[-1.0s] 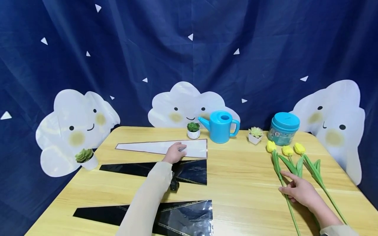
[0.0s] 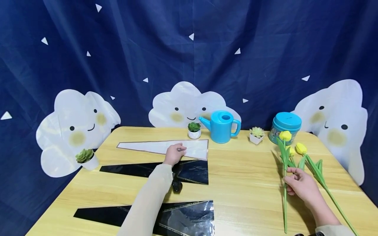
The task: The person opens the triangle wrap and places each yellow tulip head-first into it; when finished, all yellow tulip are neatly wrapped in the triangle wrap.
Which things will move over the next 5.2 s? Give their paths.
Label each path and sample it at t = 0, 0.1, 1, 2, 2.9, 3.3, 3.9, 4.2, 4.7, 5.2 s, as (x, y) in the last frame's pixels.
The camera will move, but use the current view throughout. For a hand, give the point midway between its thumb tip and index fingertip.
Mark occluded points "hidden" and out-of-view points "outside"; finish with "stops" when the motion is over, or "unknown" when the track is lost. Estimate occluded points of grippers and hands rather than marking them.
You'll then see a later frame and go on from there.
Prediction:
yellow tulip: (285, 174) (285, 174) (283, 154) (253, 148) (228, 149) (229, 151) stops
right hand: (286, 175) (285, 174) (280, 157) (246, 149) (221, 154) (229, 150) (243, 142) (240, 151) (241, 154) (240, 154)

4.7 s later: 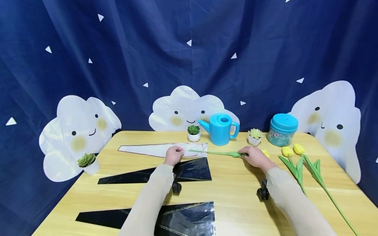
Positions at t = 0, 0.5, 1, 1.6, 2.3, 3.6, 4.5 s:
yellow tulip: (228, 154) (228, 154) (220, 154) (211, 156) (211, 156) (195, 154) (193, 154)
white triangle wrap: (168, 150) (167, 152) (170, 151) (173, 151) (173, 151) (174, 153) (174, 154)
left hand: (183, 153) (183, 153) (185, 152) (187, 154) (188, 155) (191, 154) (191, 156)
right hand: (241, 155) (240, 155) (235, 152) (224, 155) (232, 158) (217, 154) (222, 154)

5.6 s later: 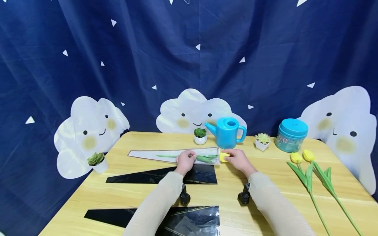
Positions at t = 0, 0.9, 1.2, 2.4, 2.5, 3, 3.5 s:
yellow tulip: (193, 157) (185, 156) (182, 156) (178, 154) stops
left hand: (195, 157) (198, 156) (197, 154) (195, 153) (194, 153) (189, 152) (190, 164)
right hand: (222, 155) (216, 155) (216, 154) (222, 152) (225, 152) (277, 162) (318, 191)

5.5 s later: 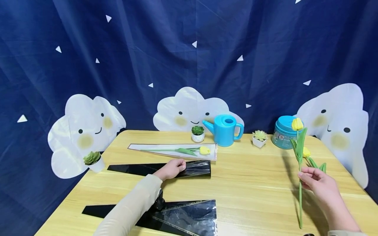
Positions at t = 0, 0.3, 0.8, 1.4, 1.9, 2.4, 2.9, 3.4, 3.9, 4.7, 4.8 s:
yellow tulip: (300, 168) (290, 162) (274, 156) (263, 155) (255, 158) (237, 166) (231, 171) (231, 170) (231, 170) (233, 174) (233, 174)
right hand: (298, 173) (288, 165) (272, 157) (255, 157) (243, 159) (226, 167) (215, 175) (227, 165) (241, 161) (243, 176) (243, 176)

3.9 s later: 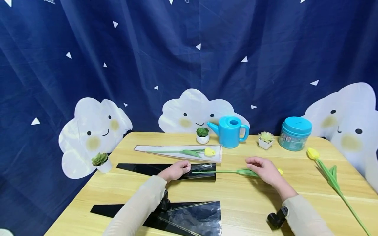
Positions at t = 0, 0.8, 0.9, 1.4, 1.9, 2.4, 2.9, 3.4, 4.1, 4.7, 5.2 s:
yellow tulip: (237, 172) (238, 176) (238, 176) (232, 174) (218, 176) (208, 176) (208, 176) (207, 176) (207, 176) (199, 176) (193, 175)
right hand: (246, 163) (248, 178) (249, 178) (241, 177) (227, 179) (219, 179) (226, 175) (229, 180) (231, 181) (225, 180) (217, 177)

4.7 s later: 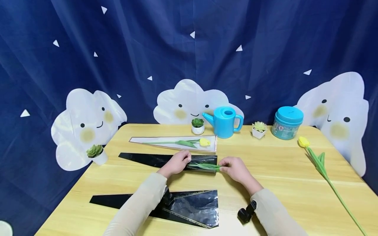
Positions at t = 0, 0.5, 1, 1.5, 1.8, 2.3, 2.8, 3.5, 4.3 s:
yellow tulip: (194, 165) (189, 164) (187, 164) (186, 163) (183, 163) (174, 161) (168, 160) (164, 160) (163, 159)
left hand: (188, 160) (190, 159) (187, 158) (186, 159) (186, 158) (187, 158) (187, 158) (184, 157) (190, 192)
right hand: (219, 169) (212, 165) (219, 161) (224, 166) (222, 165) (212, 162) (207, 160) (221, 156) unknown

